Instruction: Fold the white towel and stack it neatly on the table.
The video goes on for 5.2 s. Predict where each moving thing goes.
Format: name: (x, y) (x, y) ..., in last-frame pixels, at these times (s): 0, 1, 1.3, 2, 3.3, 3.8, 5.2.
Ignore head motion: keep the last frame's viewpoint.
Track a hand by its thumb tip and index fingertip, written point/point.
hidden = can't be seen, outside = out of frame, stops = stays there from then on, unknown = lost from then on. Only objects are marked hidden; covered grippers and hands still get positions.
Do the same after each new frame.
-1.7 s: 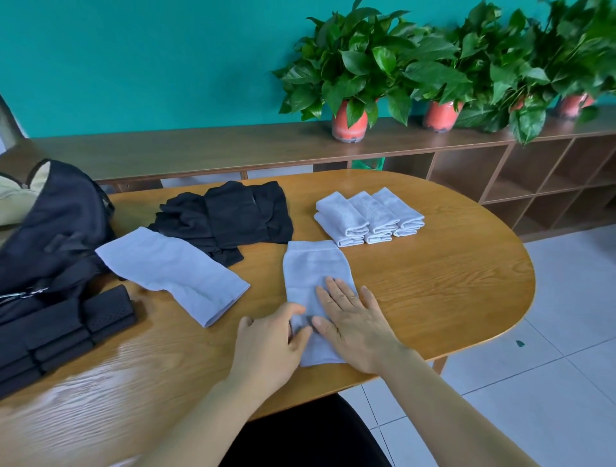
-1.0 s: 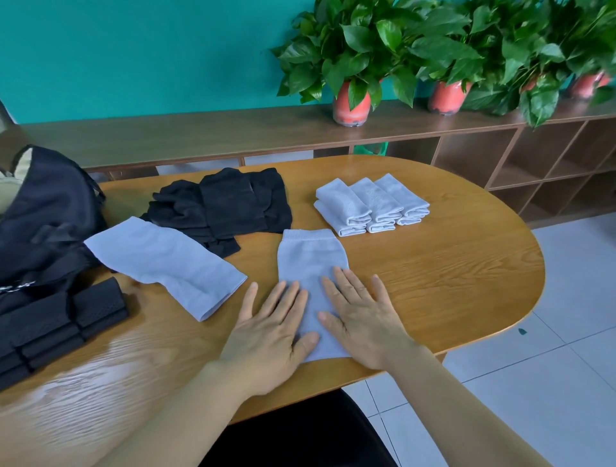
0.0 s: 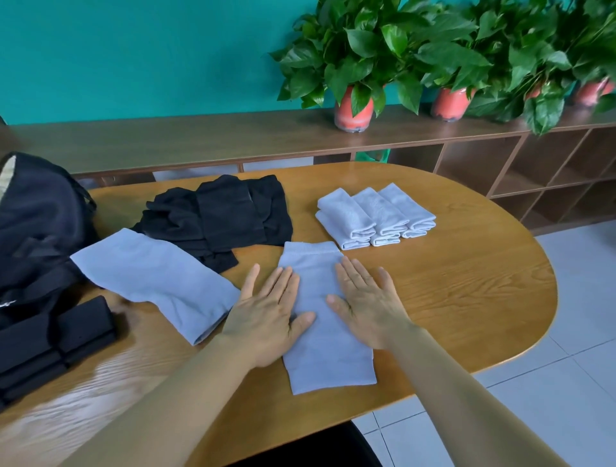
white towel: (322, 313) (319, 303) (318, 298) (316, 294) (327, 316) (314, 298) (317, 316)
left hand: (313, 311)/(297, 266) (306, 342)/(282, 361) (299, 303)/(275, 331) (294, 309)/(276, 315) (295, 312)/(283, 305) (334, 317)/(325, 318) (301, 326)/(292, 310)
right hand: (328, 293)/(338, 261) (351, 357)/(347, 330) (345, 305)/(359, 325) (352, 303)/(363, 308) (325, 385)/(304, 366) (343, 298)/(332, 293) (347, 352)/(345, 348)

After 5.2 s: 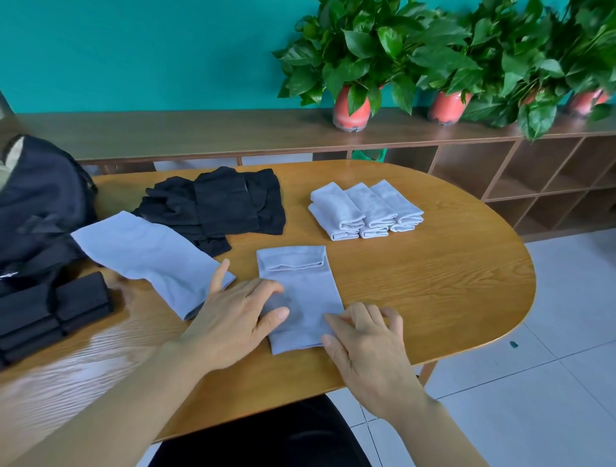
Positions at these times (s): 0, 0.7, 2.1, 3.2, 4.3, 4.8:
white towel: (301, 297) (294, 285) (293, 276) (290, 279) (292, 268) (287, 266)
left hand: (285, 303)/(279, 292) (283, 313)/(269, 328) (291, 313)/(284, 300) (285, 301)/(286, 297) (249, 259)/(260, 262) (259, 247)/(266, 234)
right hand: (328, 330)/(328, 329) (327, 322)/(323, 309) (293, 304)/(297, 271) (316, 295)/(311, 299) (328, 252)/(326, 254) (314, 258)/(308, 245)

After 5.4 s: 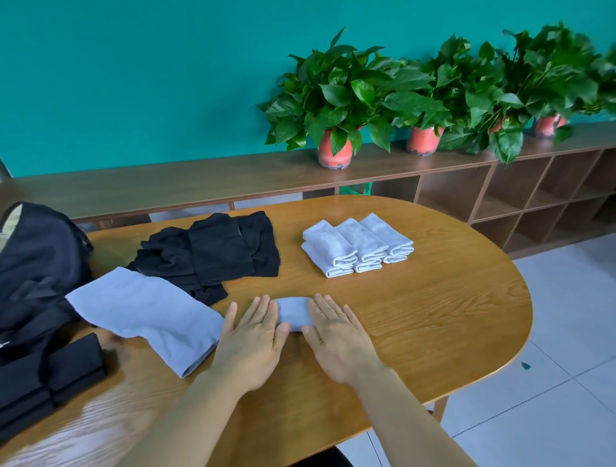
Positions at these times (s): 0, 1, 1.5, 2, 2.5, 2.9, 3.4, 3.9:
white towel: (295, 313) (297, 282) (290, 259) stops
white towel: (150, 312) (150, 312) (150, 312) (150, 312) (150, 312) (142, 331) (246, 361) (258, 367)
left hand: (287, 320)/(277, 291) (268, 265)/(274, 249) (257, 268)/(252, 253) (250, 270)/(246, 249) (149, 297)/(146, 269) (132, 322)/(130, 287) (193, 337)/(184, 311) (203, 319)/(191, 340)
right hand: (306, 321)/(310, 293) (305, 308)/(307, 308) (293, 283)/(306, 284) (295, 287)/(306, 279) (189, 323)/(195, 302) (211, 316)/(198, 292) (303, 360)/(304, 326) (261, 313)/(270, 321)

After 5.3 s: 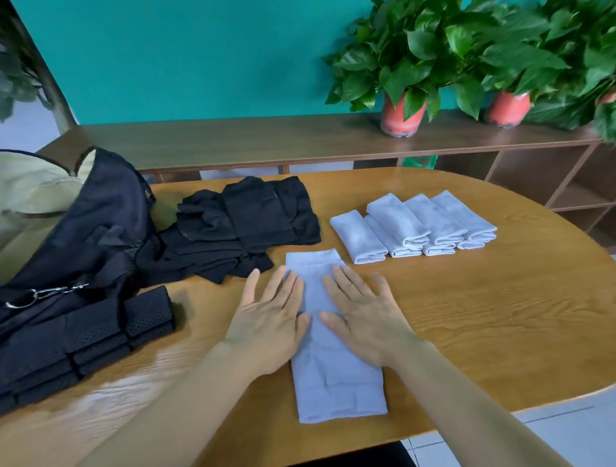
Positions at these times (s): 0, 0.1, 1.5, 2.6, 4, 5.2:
white towel: (327, 334) (326, 335) (330, 350) (335, 337) (340, 346) (335, 336)
left hand: (307, 310)/(302, 268) (303, 313)/(298, 269) (325, 391)/(289, 299) (318, 359)/(290, 383) (318, 377)/(310, 339) (312, 363)/(297, 305)
right hand: (326, 310)/(325, 271) (327, 310)/(326, 270) (341, 378)/(347, 316) (353, 356)/(362, 365) (387, 351)/(378, 334) (376, 386)/(344, 346)

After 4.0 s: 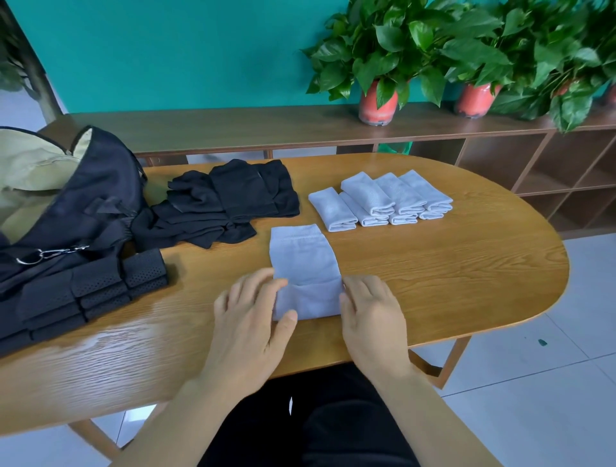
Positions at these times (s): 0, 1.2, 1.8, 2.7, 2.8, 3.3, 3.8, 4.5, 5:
left hand: (290, 306)/(285, 283) (285, 296)/(275, 260) (285, 278)/(289, 289) (290, 297)/(301, 280) (301, 309)/(317, 291) (309, 288)/(299, 297) (300, 291)/(293, 287) (302, 287)/(284, 303) (290, 265)/(276, 287)
right hand: (349, 290)/(344, 281) (342, 324)/(317, 294) (345, 305)/(327, 301) (350, 286)/(339, 293) (347, 273)/(333, 275) (347, 283)/(345, 291) (341, 300)/(336, 294) (343, 293)/(345, 295) (334, 265)/(345, 275)

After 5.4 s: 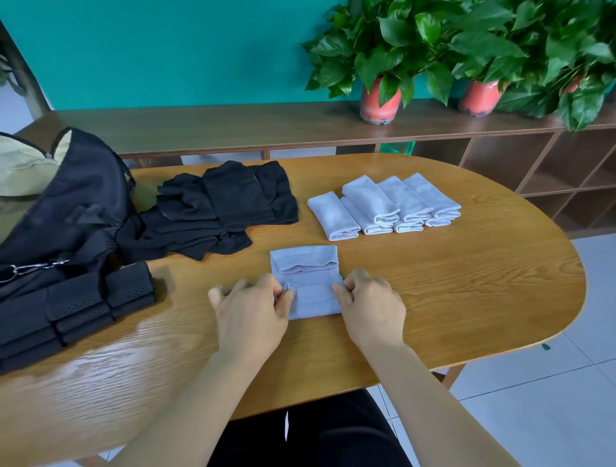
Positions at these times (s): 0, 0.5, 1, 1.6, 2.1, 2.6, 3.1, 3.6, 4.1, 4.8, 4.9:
white towel: (308, 282) (309, 284) (304, 278) (307, 291) (308, 272) (308, 272) (307, 273) (307, 274) (307, 276) (324, 286) (325, 287)
left hand: (286, 282)/(276, 293) (260, 306)/(272, 296) (296, 318)/(287, 296) (289, 346)/(301, 318) (288, 259)/(270, 277) (281, 253)/(274, 249) (269, 261)/(275, 269) (307, 264)/(301, 241) (297, 279)/(291, 256) (300, 275)/(291, 283) (298, 276)/(290, 287)
right hand: (336, 279)/(350, 289) (366, 280)/(359, 294) (332, 311)/(329, 271) (337, 320)/(321, 308) (334, 261)/(357, 275) (335, 251)/(336, 258) (341, 250)/(343, 261) (310, 277)/(302, 249) (312, 284)/(321, 251) (348, 270)/(359, 266) (348, 271)/(358, 268)

